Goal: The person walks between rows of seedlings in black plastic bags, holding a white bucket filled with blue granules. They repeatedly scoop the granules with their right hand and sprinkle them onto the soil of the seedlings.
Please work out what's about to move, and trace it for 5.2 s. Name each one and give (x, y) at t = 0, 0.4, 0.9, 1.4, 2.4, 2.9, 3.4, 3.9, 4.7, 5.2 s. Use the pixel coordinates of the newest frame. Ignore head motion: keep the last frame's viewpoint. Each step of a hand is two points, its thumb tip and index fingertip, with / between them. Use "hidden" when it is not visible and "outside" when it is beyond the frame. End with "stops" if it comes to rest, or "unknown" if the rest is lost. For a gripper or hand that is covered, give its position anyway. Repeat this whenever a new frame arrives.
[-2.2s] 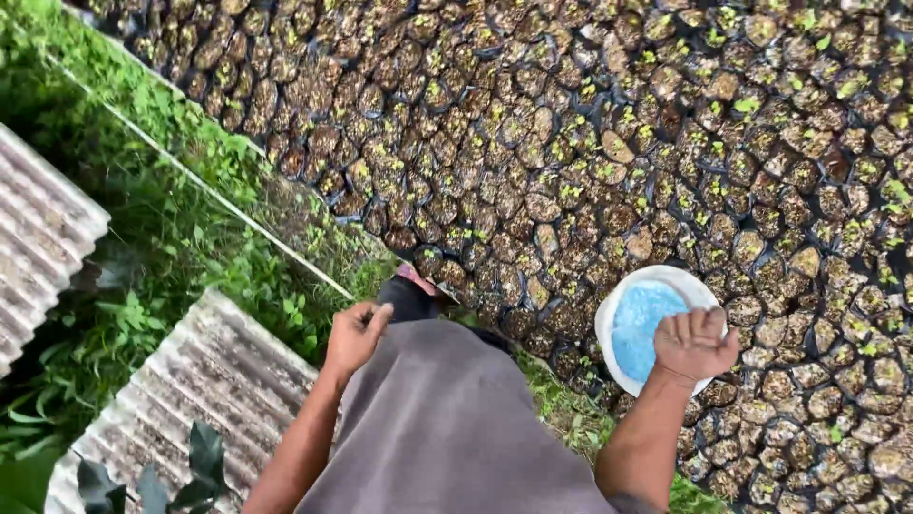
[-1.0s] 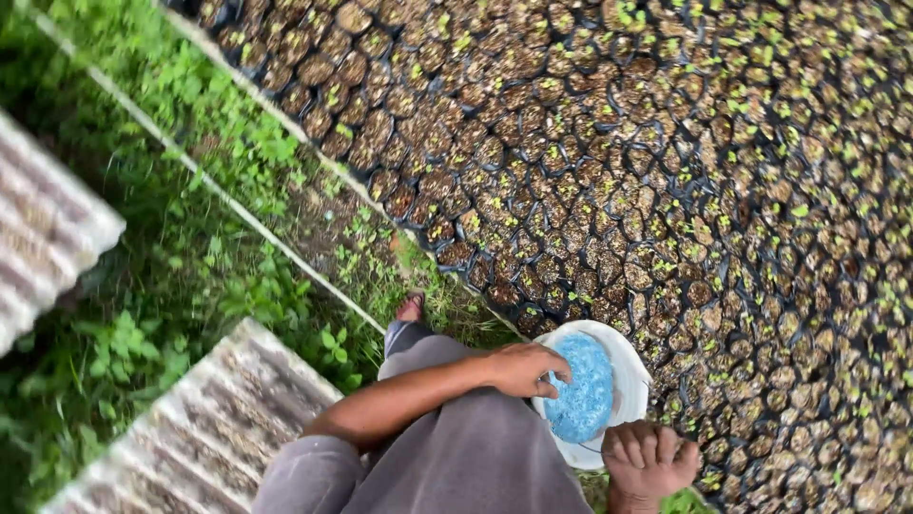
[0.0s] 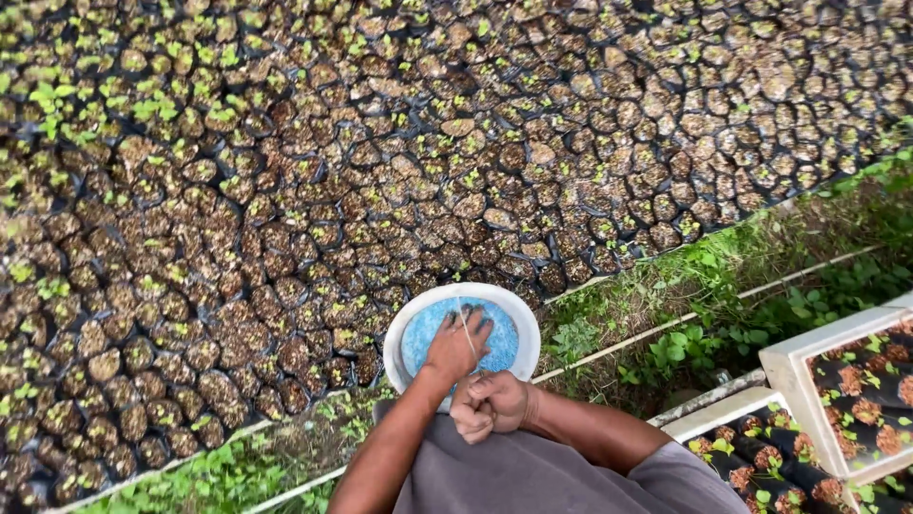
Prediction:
white bucket of blue granules: (462, 344) (451, 335) (413, 340) (313, 386) (330, 396) (365, 372) (361, 364) (374, 357) (329, 364) (295, 372)
left hand: (486, 349)/(489, 314) (459, 333)/(463, 315) (437, 330)/(445, 332) (408, 356)/(415, 361) (257, 365)/(270, 359) (271, 404)/(278, 395) (299, 386)/(297, 380) (285, 396)/(283, 390) (247, 417)/(245, 412) (216, 435)/(212, 429)
right hand: (473, 391)/(488, 418) (483, 368)/(500, 393) (467, 338)/(491, 365) (355, 389)/(382, 417) (384, 413)/(396, 447) (422, 383)/(433, 419) (417, 369)/(428, 406) (434, 354)/(446, 390) (374, 365)/(395, 398) (331, 370)/(353, 402)

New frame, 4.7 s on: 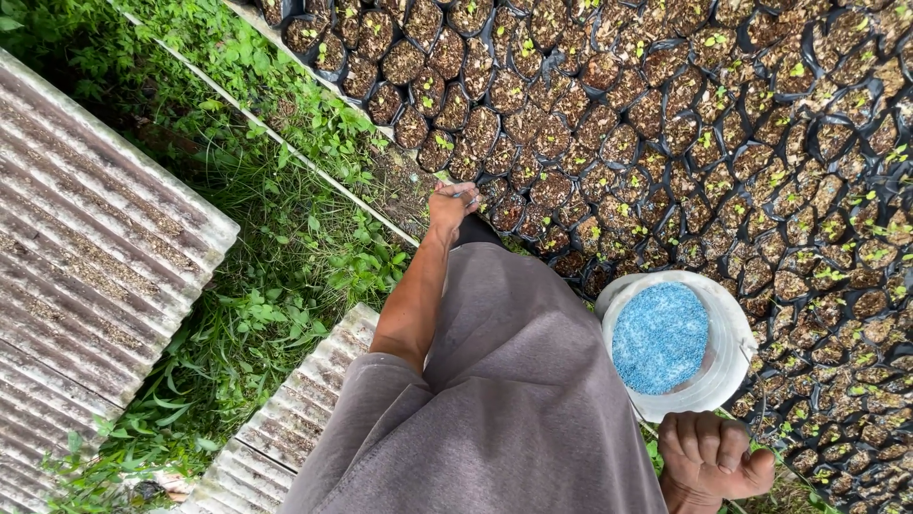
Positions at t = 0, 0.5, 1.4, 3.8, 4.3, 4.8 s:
white bucket of blue granules: (676, 344) (650, 313) (583, 280) hidden hidden (566, 294)
left hand: (472, 193)/(474, 186) (441, 174)/(442, 164) (394, 140)/(397, 133) outside outside (320, 12)/outside
right hand: (770, 455)/(724, 469) (747, 417)/(703, 436) (674, 365)/(637, 393) unknown

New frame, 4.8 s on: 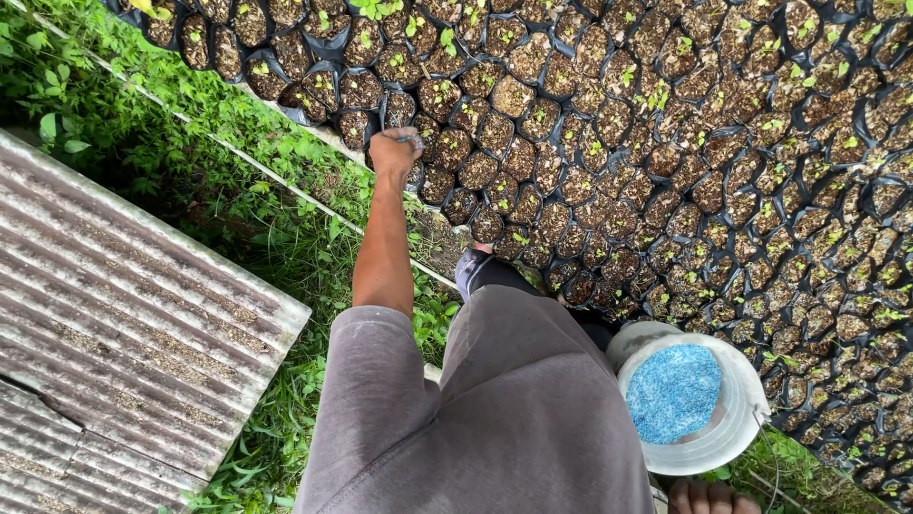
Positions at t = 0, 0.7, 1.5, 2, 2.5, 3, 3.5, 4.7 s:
white bucket of blue granules: (689, 403) (719, 404) (737, 415) (747, 426) (771, 432) (795, 441) (810, 447) (860, 443)
left hand: (413, 145)/(419, 132) (453, 167)/(456, 155) (512, 203)/(517, 193) (538, 224)/(547, 218) (574, 244)/(584, 239) (595, 262)/(611, 258) (625, 274)/(637, 271) (636, 250)/(648, 243)
right hand: (731, 493)/outside outside outside outside outside outside outside outside

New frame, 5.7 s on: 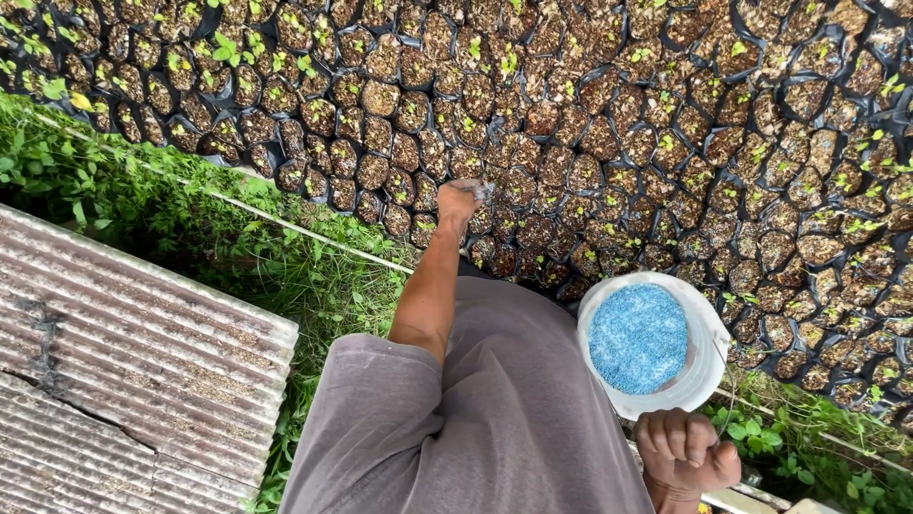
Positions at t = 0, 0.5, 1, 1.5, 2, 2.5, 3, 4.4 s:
white bucket of blue granules: (652, 344) (588, 327) (544, 311) (511, 300) (508, 295) (505, 294) (500, 295) (492, 303)
left hand: (478, 195)/(481, 184) (448, 173)/(453, 162) (418, 168)/(425, 151) (373, 157)/(377, 148) (373, 157)/(378, 147) (356, 145)/(355, 132) (339, 139)/(342, 126) (280, 102)/(284, 107)
right hand: (728, 445)/(693, 461) (654, 429)/(620, 445) (607, 410)/(574, 430) (564, 400)/(534, 420) (565, 389)/(534, 409) (564, 392)/(532, 410) (558, 391)/(525, 409) (541, 397)/(513, 416)

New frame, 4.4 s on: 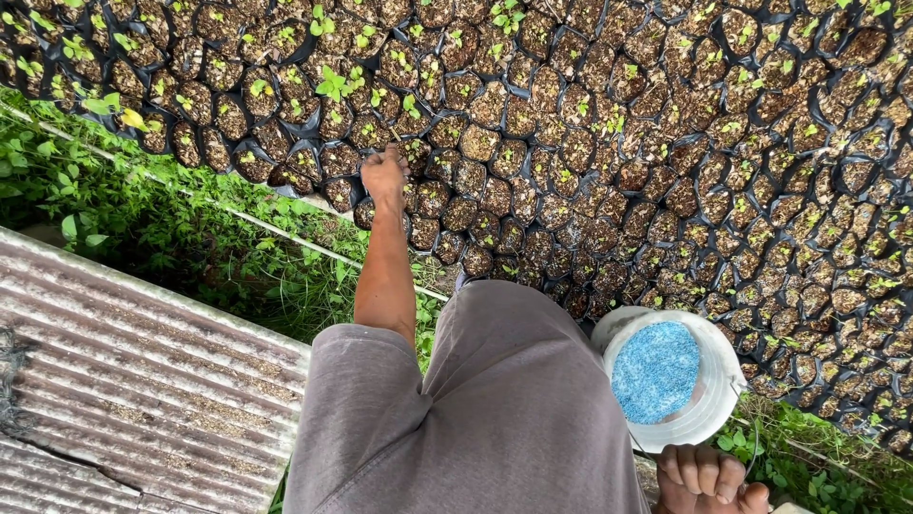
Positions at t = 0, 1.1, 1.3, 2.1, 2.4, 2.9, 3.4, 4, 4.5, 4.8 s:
white bucket of blue granules: (669, 380) (722, 392) (752, 405) (761, 393) (742, 365) (760, 383) (765, 408) (758, 416) (778, 419) (774, 407)
left hand: (392, 148)/(396, 153) (672, 363)/(669, 358) (634, 347)/(629, 347) (709, 368)/(693, 370) (717, 331)/(699, 328) (630, 237)/(635, 232) (594, 219)/(603, 216) (597, 227)/(606, 220) (631, 247)/(639, 241) (662, 241)/(664, 234)
right hand: (760, 482)/(719, 495) (777, 487)/(740, 497) (795, 494)/(754, 498) (807, 465)/(774, 482) (791, 425)/(764, 446) (818, 472)/(786, 489) (829, 511)/outside outside outside (838, 507)/outside

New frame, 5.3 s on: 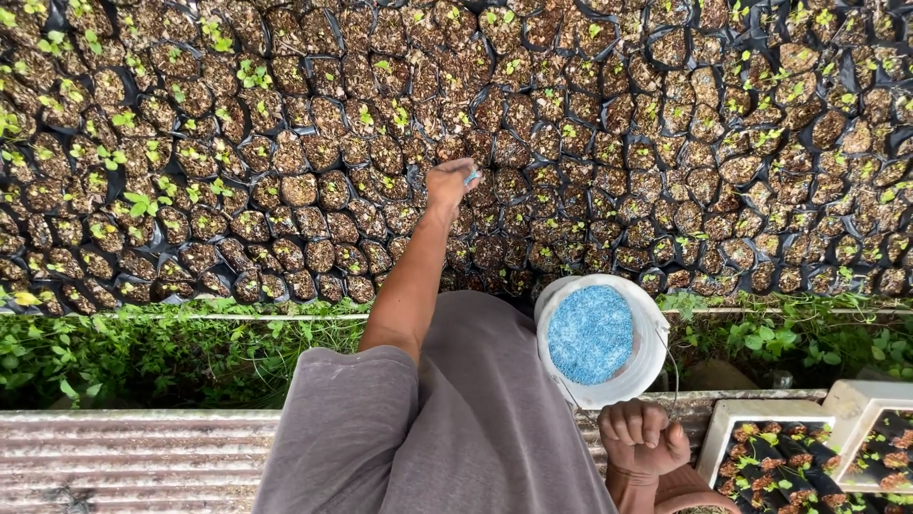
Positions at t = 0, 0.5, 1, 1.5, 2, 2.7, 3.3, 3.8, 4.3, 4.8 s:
white bucket of blue granules: (602, 340) (590, 341) (568, 344) (552, 353) (544, 359) (531, 364) (528, 371) (527, 377) (525, 374) (526, 370)
left hand: (470, 168)/(475, 161) (445, 160)/(448, 155) (427, 160)/(430, 153) (394, 161)/(396, 153) (350, 163)/(351, 155) (323, 163)/(324, 155) (282, 165)/(282, 154) (253, 147)/(253, 138) (240, 165)/(238, 157) (209, 170)/(201, 164)
right hand: (674, 424)/(650, 444) (661, 427)/(638, 448) (639, 431)/(615, 451) (621, 440)/(597, 460) (613, 445)/(588, 464) (599, 452)/(576, 469) (597, 464)/(574, 478) (593, 469)/(570, 485) (602, 466)/(572, 480) (600, 460)/(578, 470)

